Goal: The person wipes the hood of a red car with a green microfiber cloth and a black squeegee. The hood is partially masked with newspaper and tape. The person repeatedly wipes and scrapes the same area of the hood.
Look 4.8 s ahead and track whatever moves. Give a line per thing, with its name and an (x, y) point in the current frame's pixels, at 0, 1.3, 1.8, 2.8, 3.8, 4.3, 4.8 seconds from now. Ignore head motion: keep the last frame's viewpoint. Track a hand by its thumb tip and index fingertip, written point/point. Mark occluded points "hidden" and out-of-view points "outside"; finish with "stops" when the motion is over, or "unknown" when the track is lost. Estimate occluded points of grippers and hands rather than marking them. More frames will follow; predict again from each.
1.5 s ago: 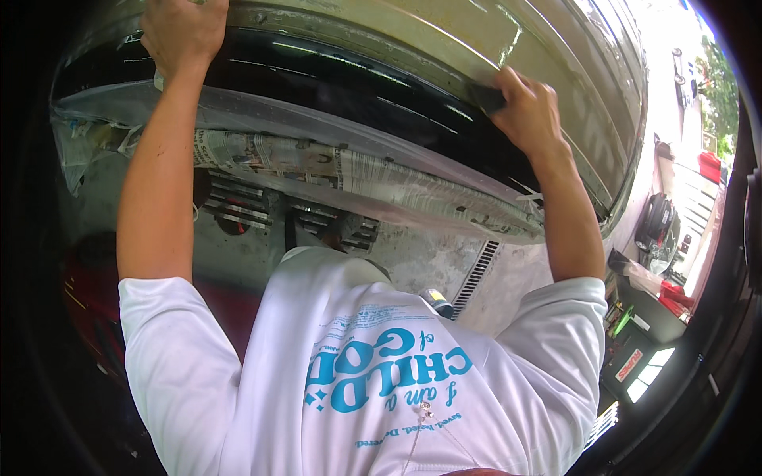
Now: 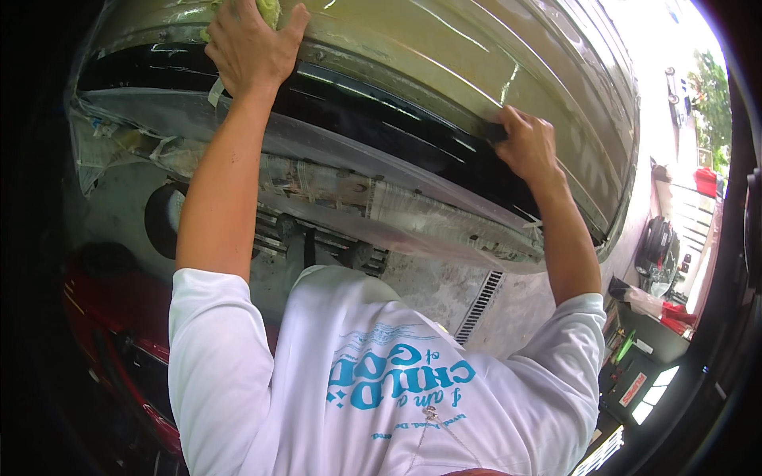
green microfiber cloth: (260, 12) outside outside outside outside outside outside
black flexible squeegee pad: (495, 132) (511, 152) (532, 169) (530, 161) (512, 152) (506, 146) (525, 161)
left hand: (305, 8)/outside (276, 4)/outside (280, 3)/outside (271, 7)/outside (265, 8)/outside (273, 3)/outside (276, 8)/outside
right hand: (495, 135)/(499, 118) (517, 159)/(526, 148) (532, 166)/(537, 156) (524, 161)/(539, 156) (515, 154)/(519, 142) (515, 151)/(512, 133) (531, 164)/(531, 150)

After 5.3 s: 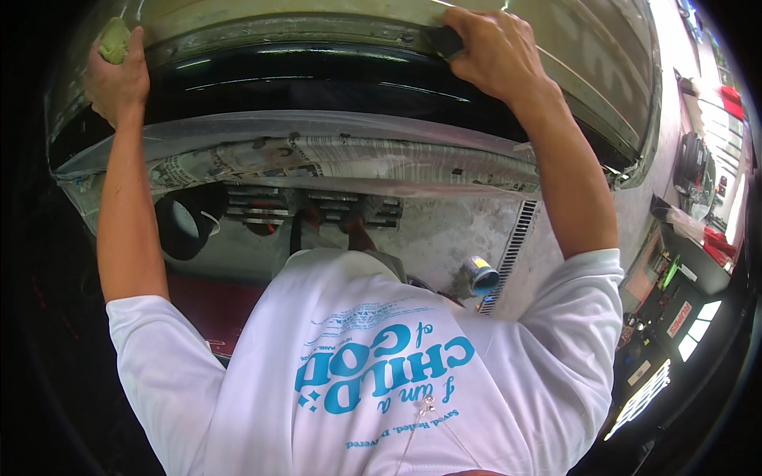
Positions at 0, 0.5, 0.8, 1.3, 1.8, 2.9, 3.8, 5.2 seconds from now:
green microfiber cloth: (114, 40) (112, 45) (112, 46) (122, 36) outside (158, 1) (403, 189) outside
black flexible squeegee pad: (444, 40) (441, 38) (600, 76) (503, 253) (516, 276) (485, 261) (447, 246) (458, 316)
left hand: (142, 26)/(101, 37) (132, 35)/(99, 48) (134, 34)/(103, 44) (138, 33)/(110, 38) outside (155, 15)/(144, 1) (438, 218)/(434, 133) outside
right hand: (470, 51)/(460, 31) (462, 49)/(450, 29) (596, 78)/(602, 79) (523, 236)/(524, 224) (529, 267)/(520, 264) (491, 254)/(492, 249) (456, 230)/(465, 201) (452, 314)/(467, 297)

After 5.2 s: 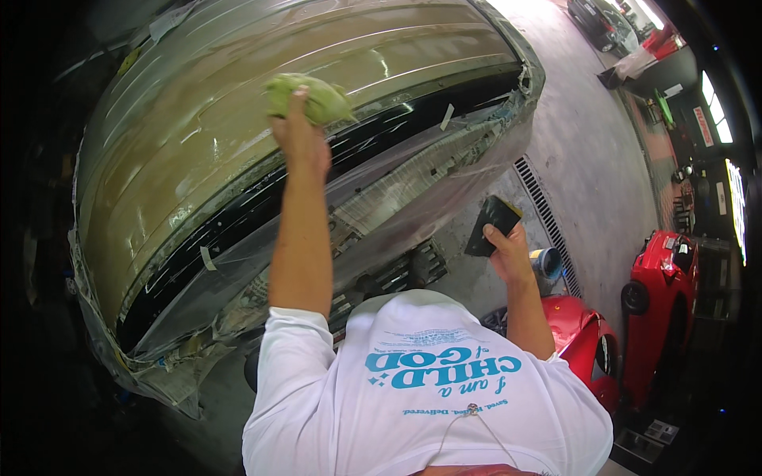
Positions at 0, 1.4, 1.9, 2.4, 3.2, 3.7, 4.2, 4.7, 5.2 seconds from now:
green microfiber cloth: (307, 99) (262, 118) (248, 128) (244, 133) (237, 134) (230, 142) (231, 146) (238, 135) (310, 90)
black flexible squeegee pad: (492, 225) (526, 144) (449, 68) (460, 71) (455, 70) (463, 67) (458, 69) (439, 75) (528, 127)
left hand: (303, 92)/(287, 92) (281, 121)/(241, 117) (272, 123)/(236, 123) (270, 125)/(238, 124) (264, 128)/(233, 129) (256, 136)/(223, 137) (257, 138)/(226, 140) (264, 128)/(225, 133) (356, 99)/(317, 99)
right hand: (486, 225)/(486, 212) (519, 134)/(521, 131) (451, 70)/(453, 60) (454, 74)/(456, 64) (459, 69)/(461, 63) (460, 71)/(462, 58) (451, 75)/(459, 61) (443, 70)/(445, 60) (523, 113)/(520, 110)

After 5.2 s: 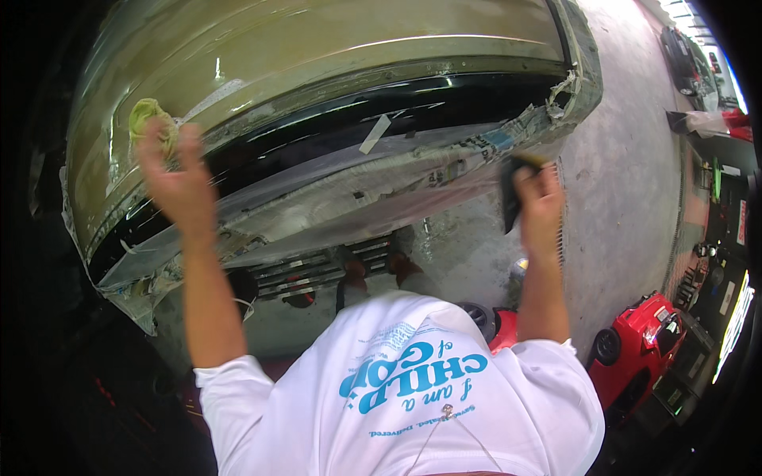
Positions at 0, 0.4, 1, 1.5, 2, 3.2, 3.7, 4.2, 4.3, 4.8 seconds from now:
green microfiber cloth: (151, 126) (148, 143) (148, 143) (148, 143) (148, 143) (145, 138) (144, 140) (141, 143) stops
black flexible squeegee pad: (518, 188) (452, 237) (501, 241) (517, 243) (511, 252) (403, 60) (394, 65) (400, 60) (418, 60) (383, 68)
left hand: (200, 134)/(163, 133) (452, 253)/(451, 248) (489, 229)/(485, 247) (513, 248)/(510, 228) (499, 254)/(503, 243) (159, 130)/(135, 135) (157, 127)/(139, 132) (158, 131)/(141, 137) stops
right hand: (521, 164)/(520, 154) (464, 229)/(463, 231) (486, 286)/(519, 230) (502, 254)/(517, 228) (489, 261)/(489, 241) (408, 67)/(394, 56) (400, 69)/(390, 60) (404, 63)/(390, 56) (421, 60)/(408, 53) (398, 70)/(382, 61)

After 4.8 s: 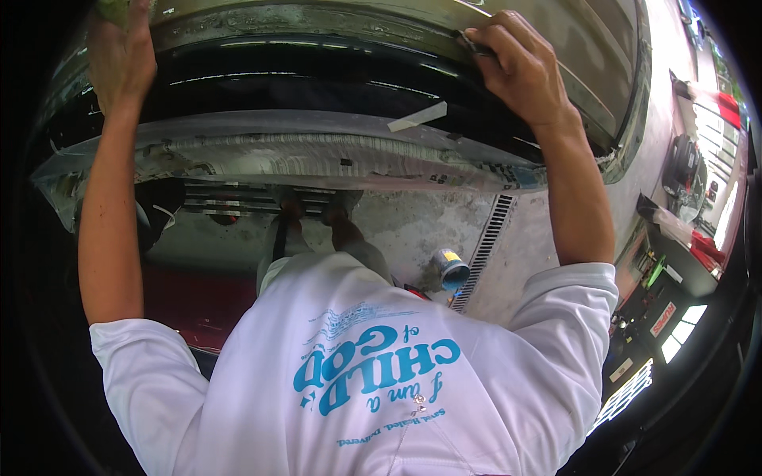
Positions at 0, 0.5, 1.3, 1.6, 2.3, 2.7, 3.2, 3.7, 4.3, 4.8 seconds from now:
black flexible squeegee pad: (474, 44) (508, 60) (470, 43) (405, 17) (400, 12) (364, 5) (384, 6) outside outside (344, 4)
right hand: (486, 56)/(483, 39) (499, 56)/(496, 39) (485, 56)/(480, 39) (435, 30)/(424, 14) (425, 31)/(419, 18) (391, 12)/outside (397, 12)/outside (325, 1)/outside (338, 3)/outside (313, 6)/outside

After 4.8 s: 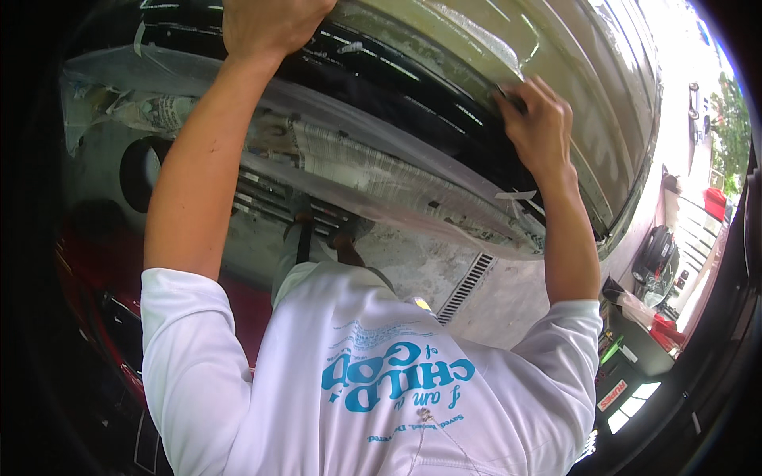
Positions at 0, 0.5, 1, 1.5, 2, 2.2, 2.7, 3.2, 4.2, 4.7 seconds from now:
black flexible squeegee pad: (513, 100) (497, 78) (513, 97) (464, 49) (448, 39) (395, 5) (420, 23) (386, 0) outside (462, 54)
right hand: (492, 87)/(497, 78) (492, 81)/(500, 73) (493, 87)/(503, 83) (460, 54)/(472, 49) (433, 40)/(446, 33) (394, 20)/(411, 14) (417, 29)/(424, 22) (380, 6)/(394, 1) (370, 10)/(382, 2) (452, 53)/(459, 45)

